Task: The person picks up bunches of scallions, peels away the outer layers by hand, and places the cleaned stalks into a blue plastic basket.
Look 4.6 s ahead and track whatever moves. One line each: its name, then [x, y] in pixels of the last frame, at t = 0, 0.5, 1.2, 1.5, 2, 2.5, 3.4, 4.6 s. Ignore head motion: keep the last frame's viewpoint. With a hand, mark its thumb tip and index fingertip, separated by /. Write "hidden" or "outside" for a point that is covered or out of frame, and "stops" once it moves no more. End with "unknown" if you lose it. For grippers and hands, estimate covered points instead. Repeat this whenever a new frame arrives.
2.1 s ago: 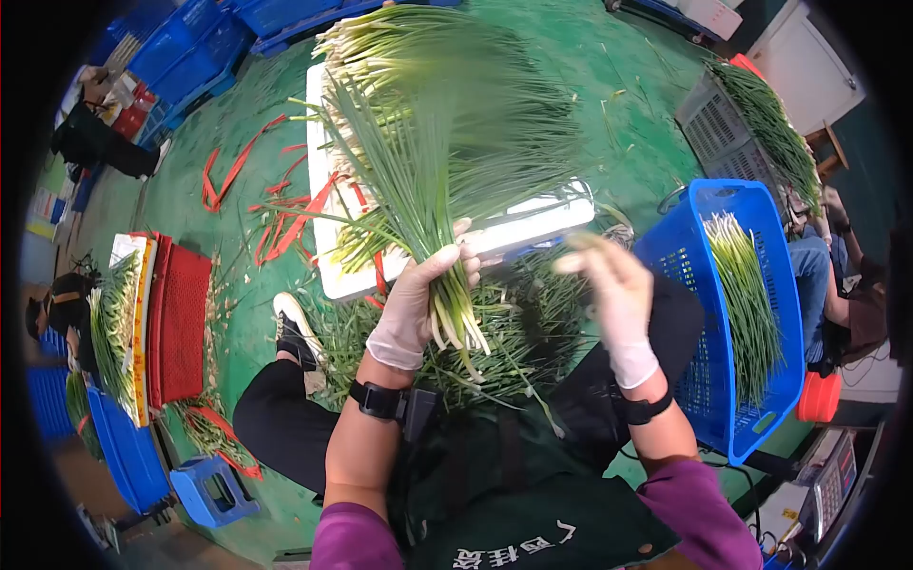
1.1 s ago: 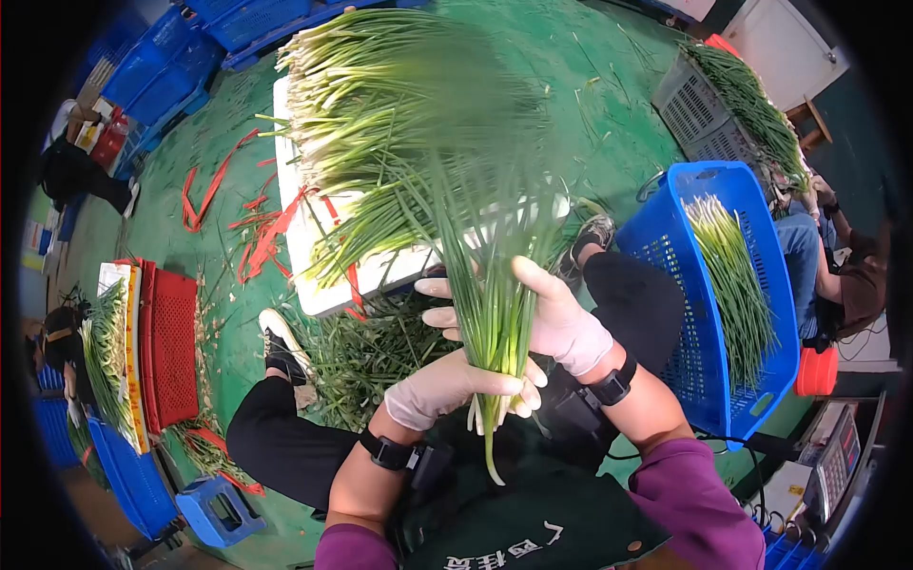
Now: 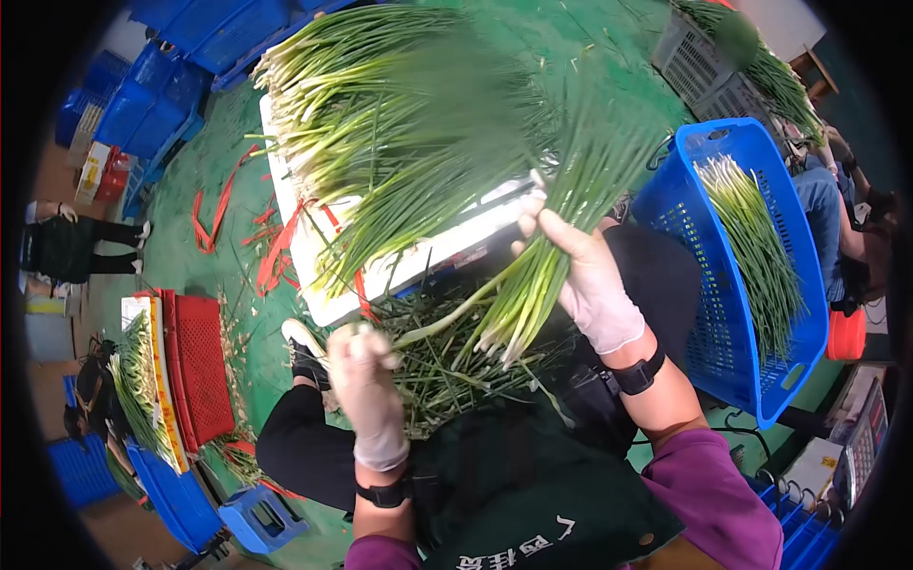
bunch of scallions: [562, 228] [557, 228] [779, 235] hidden hidden hidden hidden hidden
bunch of scallions: [392, 221] [392, 221] [392, 221] [392, 221] [411, 202] [440, 193] [509, 271] [529, 260]
left hand: [358, 335]/[364, 329] [401, 322]/[433, 287] [487, 327]/[487, 307] [352, 289]/[343, 266] [358, 266]/[344, 245] [393, 249]/[382, 229] [472, 361]/[472, 345] [461, 331]/[462, 335]
right hand: [547, 214]/[536, 183] [557, 220]/[529, 188] [788, 219]/[788, 217] [700, 162]/[665, 140] [481, 335]/[456, 322] [464, 319]/[446, 318] [508, 261]/[482, 244] [485, 293]/[479, 270]

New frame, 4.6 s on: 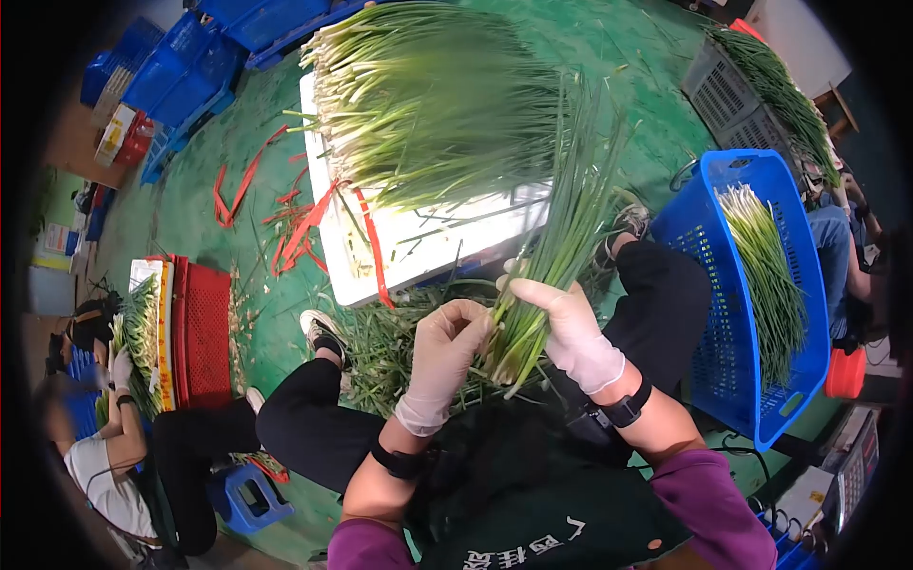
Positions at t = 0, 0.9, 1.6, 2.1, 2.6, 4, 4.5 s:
bunch of scallions: [552, 264] [657, 135] [514, 86] [568, 195] [492, 204] [580, 232] [568, 232]
left hand: [490, 319]/[490, 323] [462, 337]/[466, 299] [458, 122]/[376, 51] [500, 286]/[489, 231] [509, 273]/[523, 264] [477, 290]/[457, 264] [509, 296]/[523, 309]
right hand: [518, 284]/[512, 263] [640, 119]/[616, 67] [467, 117]/[464, 92] [563, 173]/[536, 148] [576, 169]/[530, 178] [582, 191]/[570, 179] [565, 200]/[537, 184]

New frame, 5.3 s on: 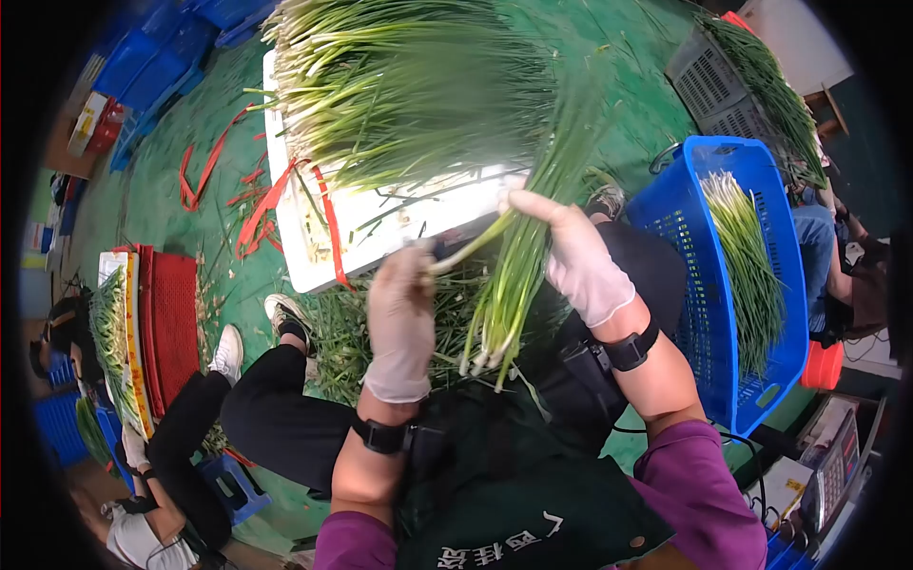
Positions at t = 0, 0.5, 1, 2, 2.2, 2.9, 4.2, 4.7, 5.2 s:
bunch of scallions: [538, 221] [545, 212] [530, 221] [541, 201] [541, 203] [521, 213] [538, 205] [520, 213] [526, 214]
left hand: [406, 250]/[417, 247] [501, 290]/[487, 267] [473, 250]/[477, 251] [462, 263]/[473, 257] [483, 284]/[476, 264] [480, 283]/[483, 279] [448, 248]/[454, 237] [456, 236]/[460, 228] [457, 294]/[424, 246]
right hand: [516, 197]/[506, 191] [528, 184]/[525, 179] [522, 189]/[508, 182] [532, 178]/[523, 164] [529, 183]/[520, 172] [500, 205]/[494, 198] [519, 205]/[505, 196] [496, 226]/[484, 216] [496, 225]/[492, 216]

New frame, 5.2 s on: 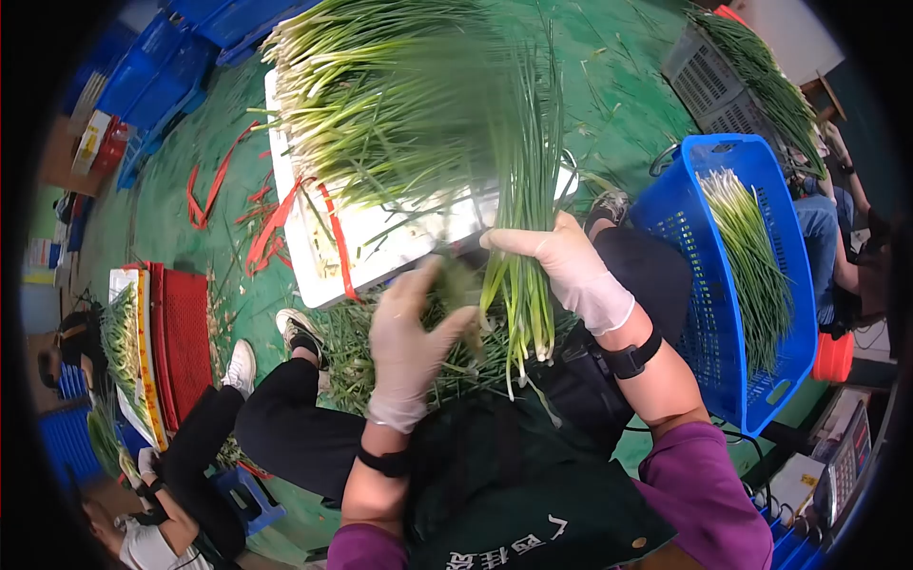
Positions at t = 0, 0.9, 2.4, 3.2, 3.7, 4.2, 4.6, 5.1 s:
bunch of scallions: [525, 225] [519, 230] [533, 220] [565, 215] [568, 212] [571, 204] [587, 192] [556, 206]
left hand: [462, 306]/[429, 260] [478, 297]/[484, 300] [461, 244]/[487, 250] [488, 284]/[470, 242] [461, 300]/[452, 281] [473, 272]/[475, 273] [337, 295]/[347, 288] [417, 262]/[428, 262]
right hand: [496, 238]/[492, 229] [492, 250]/[487, 234] [515, 214]/[500, 201] [574, 175]/[541, 159] [574, 182]/[552, 162] [581, 170]/[548, 156] [623, 158]/[595, 138] [578, 174]/[553, 157]

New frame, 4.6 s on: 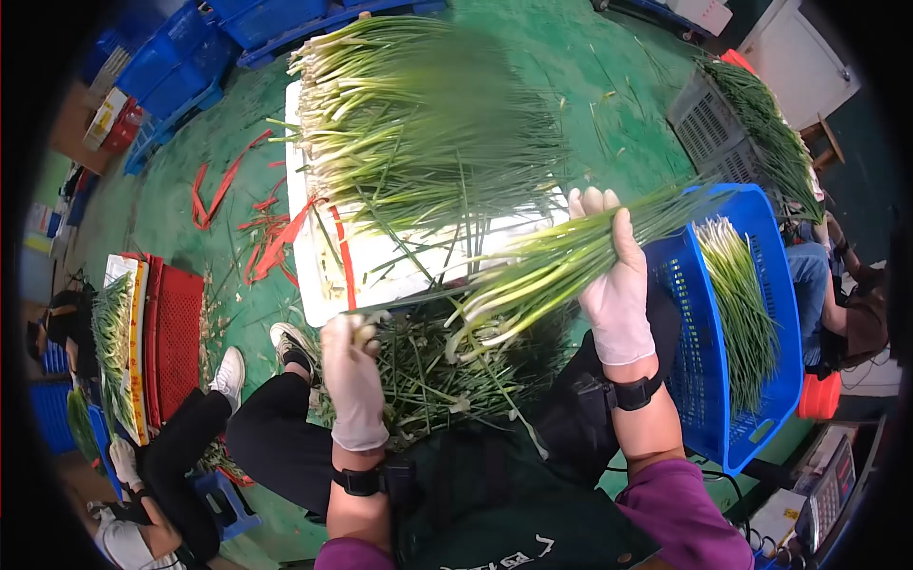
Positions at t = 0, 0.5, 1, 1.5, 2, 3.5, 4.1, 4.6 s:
bunch of scallions: [591, 242] [562, 255] [557, 260] [568, 252] [557, 263] [568, 254] stops
left hand: [345, 318]/[354, 313] [428, 296]/[438, 297] [434, 330]/[449, 307] [368, 311]/[379, 312] [448, 309]/[457, 303] [485, 323]/[494, 304] [450, 310]/[442, 293] [457, 296]/[457, 300]
right hand: [627, 213]/[603, 192] [586, 227]/[564, 209] [588, 237]/[568, 214] [603, 228]/[584, 205] [584, 244]/[558, 222] [597, 224]/[573, 205] [584, 226]/[565, 206] [568, 231]/[550, 214]

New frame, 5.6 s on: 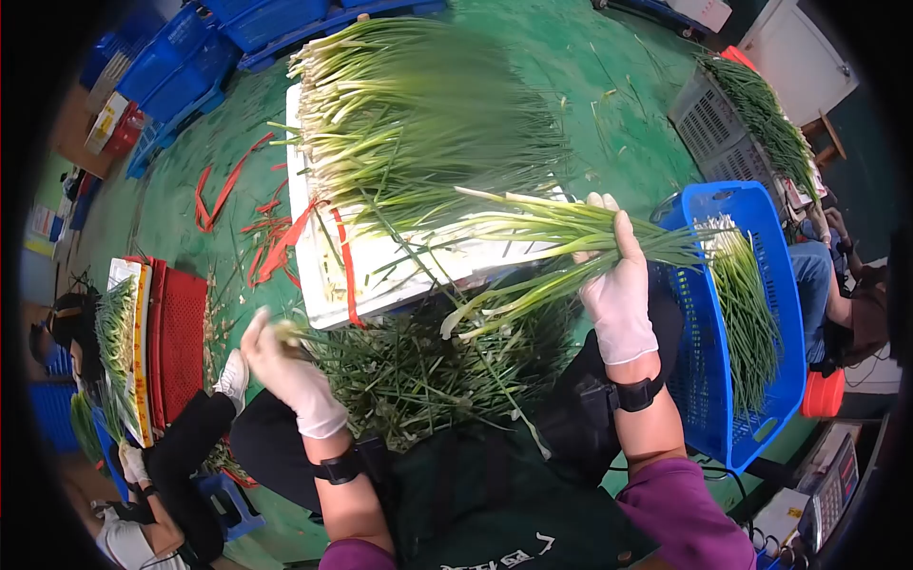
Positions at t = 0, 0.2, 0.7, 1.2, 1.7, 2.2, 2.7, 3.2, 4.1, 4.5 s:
bunch of scallions: [592, 235] [578, 238] [598, 232] [579, 244] [598, 237] [588, 232] [620, 225] [563, 240] [410, 144] [514, 201]
left hand: [262, 325]/[267, 310] [456, 320]/[455, 297] [401, 344]/[400, 325] [521, 324]/[519, 326] [428, 320]/[426, 323] [506, 295]/[511, 287] [391, 398]/[375, 389] [427, 299]/[433, 269] [455, 234]/[418, 162] [516, 273]/[521, 255]
right hand: [625, 213]/[606, 196] [607, 213]/[587, 197] [631, 212]/[609, 196] [596, 220]/[573, 211] [628, 219]/[604, 202] [620, 214]/[591, 194] [658, 204]/[626, 180] [594, 193]/[560, 173] [396, 193]/[402, 162] [488, 200]/[463, 179]

